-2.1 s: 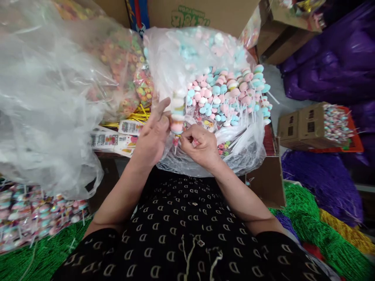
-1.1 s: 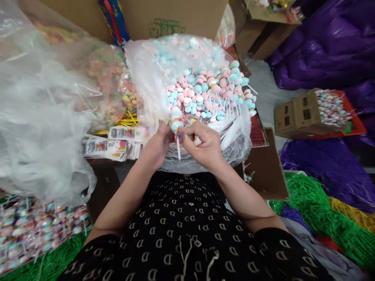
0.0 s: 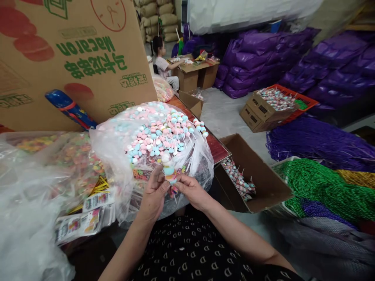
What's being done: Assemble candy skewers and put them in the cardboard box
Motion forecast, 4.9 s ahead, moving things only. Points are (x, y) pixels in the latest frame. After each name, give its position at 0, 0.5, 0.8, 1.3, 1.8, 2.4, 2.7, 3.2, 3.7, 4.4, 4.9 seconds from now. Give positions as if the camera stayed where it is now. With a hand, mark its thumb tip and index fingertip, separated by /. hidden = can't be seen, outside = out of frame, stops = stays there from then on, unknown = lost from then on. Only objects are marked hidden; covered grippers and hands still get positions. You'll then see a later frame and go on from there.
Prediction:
wrapped pastel candy skewer: (169, 169) (203, 174) hidden hidden hidden hidden hidden hidden hidden hidden hidden
clear printed candy wrapper: hidden hidden hidden hidden hidden (101, 186) (131, 177) (156, 187) (153, 185) (159, 180) (144, 179)
left hand: (169, 182)/(162, 166) (185, 186)/(182, 169) (129, 178)/(128, 173) (111, 197)/(109, 193) (108, 196)/(107, 197) (97, 191)/(97, 197) (119, 187)/(123, 187) (154, 188)/(154, 191) (147, 183)/(149, 190) (152, 187)/(150, 197) (135, 178)/(137, 187)
right hand: (175, 183)/(174, 190) (209, 186)/(206, 192) unknown

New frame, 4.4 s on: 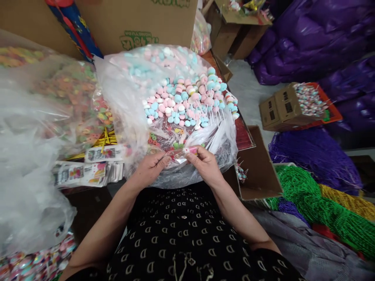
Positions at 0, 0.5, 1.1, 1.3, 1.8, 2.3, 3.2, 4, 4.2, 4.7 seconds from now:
pink and blue candy skewer: hidden hidden hidden hidden (185, 102) (183, 145) (198, 155) (196, 153) (198, 154) (199, 156)
clear printed candy wrapper: (181, 152) (164, 146) (149, 135) (144, 133) (142, 132) (153, 139) (171, 150) (167, 147) (170, 150) (172, 151)
left hand: (171, 158)/(166, 167) (153, 142)/(152, 152) (128, 127)/(136, 146) (128, 126)/(131, 146) (129, 129)/(131, 147) (142, 124)/(142, 146) (158, 137)/(151, 149) (154, 133)/(147, 145) (158, 137)/(151, 148) (162, 140)/(155, 149)
right hand: (185, 152)/(191, 161) (169, 141)/(175, 149) (173, 113)/(179, 101) (178, 113)/(180, 103) (181, 112)/(184, 119) (204, 161)/(200, 159) (223, 162)/(219, 162) stops

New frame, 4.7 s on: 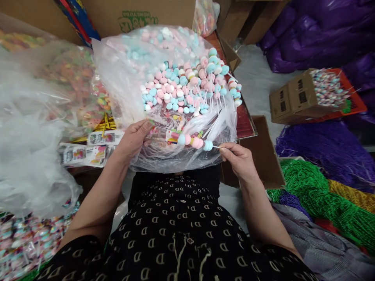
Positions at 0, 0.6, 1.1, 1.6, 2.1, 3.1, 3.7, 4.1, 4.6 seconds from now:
pink and blue candy skewer: (196, 142) (195, 133) (183, 137) (187, 143) (196, 144) (200, 141) (195, 144) (197, 143) (197, 148)
clear printed candy wrapper: (168, 134) (167, 123) (174, 140) (177, 144) (175, 141) (181, 142) (171, 130) (166, 133) hidden
left hand: (157, 123)/(150, 132) (153, 117)/(149, 122) (177, 130)/(176, 129) (188, 144)/(187, 144) (171, 130)/(168, 136) (173, 136)/(167, 142) (158, 120)/(154, 137) (154, 119)/(152, 137) unknown
right hand: (219, 149)/(216, 150) (217, 148)/(210, 151) (195, 156)/(191, 155) (182, 147)/(180, 135) (199, 136)/(188, 138) (191, 134)/(192, 142) (190, 138)/(185, 142) (191, 150)/(186, 139) (198, 155)/(191, 142)

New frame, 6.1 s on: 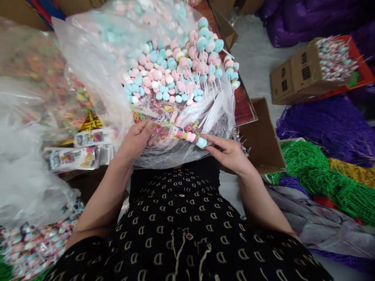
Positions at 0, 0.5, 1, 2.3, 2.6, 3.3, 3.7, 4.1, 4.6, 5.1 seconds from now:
pink and blue candy skewer: (190, 137) (193, 140) (193, 138) (185, 120) (183, 117) (181, 118) (174, 121) (172, 116) (171, 121) (169, 109)
clear printed candy wrapper: (172, 131) (173, 135) (176, 134) (173, 110) (173, 107) (171, 109) (171, 116) (172, 114) (170, 119) (169, 109)
left hand: (158, 122)/(151, 134) (161, 123)/(153, 135) (168, 127)/(161, 140) (138, 81)/(164, 73) (170, 116)/(154, 68) (164, 86)/(171, 100) (170, 101)/(175, 113) (184, 114)/(183, 119) (177, 112)/(181, 115) (181, 125)/(181, 132)
right hand: (205, 148)/(199, 136) (206, 150)/(204, 140) (208, 147)/(206, 141) (199, 137)/(196, 136) (197, 136)/(194, 133) (196, 135)/(192, 133) (189, 134)/(181, 138) (188, 136)/(180, 138) (184, 138)/(177, 145) (188, 136)/(183, 122)

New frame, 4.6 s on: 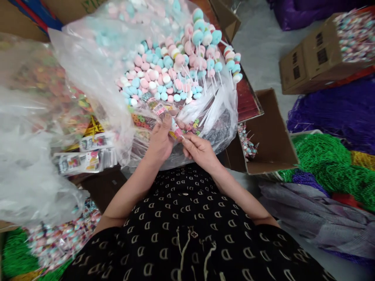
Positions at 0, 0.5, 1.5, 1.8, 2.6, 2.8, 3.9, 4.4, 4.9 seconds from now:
pink and blue candy skewer: (168, 122) (166, 110) (126, 118) (143, 122) (42, 131) (19, 142) (65, 113) (72, 113) (80, 112)
clear printed candy wrapper: (167, 120) (166, 110) (126, 118) (143, 119) (42, 131) (17, 141) (63, 112) (71, 111) (80, 111)
gold twist tie: hidden hidden hidden hidden hidden hidden (84, 134) (96, 132) (97, 133)
left hand: (173, 112)/(179, 115) (179, 125)/(180, 132) (143, 129)/(150, 145) (147, 144)/(152, 159) (59, 143)/(77, 151) (42, 147)/(60, 157) (84, 130)/(87, 143) unknown
right hand: (182, 139)/(177, 145) (186, 136)/(181, 121) (160, 129)/(160, 135) (138, 120)/(136, 122) (82, 128)/(81, 131) unknown

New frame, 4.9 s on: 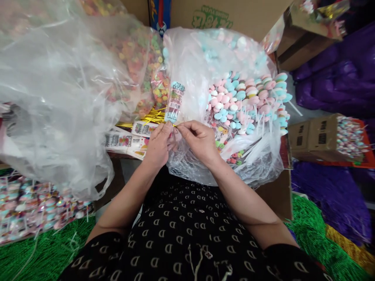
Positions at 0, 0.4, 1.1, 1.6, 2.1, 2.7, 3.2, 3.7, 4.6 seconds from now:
pink and blue candy skewer: (175, 103) (200, 121) (188, 107) (194, 104) (207, 131) (219, 143) (240, 168) hidden hidden
clear printed candy wrapper: (175, 102) (201, 120) (188, 107) (194, 104) (207, 131) (219, 143) (240, 168) hidden hidden
gold twist tie: (175, 126) (187, 144) (183, 129) (188, 130) (219, 101) (223, 128) (248, 141) hidden hidden
left hand: (173, 116)/(172, 134) (188, 131)/(177, 156) (180, 118)/(182, 140) (187, 128)/(189, 132) (197, 141)/(201, 151) (208, 126)/(211, 154) (235, 167)/(253, 174) (213, 145)/(222, 146) (154, 135)/(154, 131)
right hand: (177, 127)/(175, 131) (187, 143)/(179, 138) (186, 128)/(184, 134) (190, 131)/(188, 137) (222, 105)/(213, 112) (228, 135)/(219, 140) (256, 144)/(243, 147) unknown

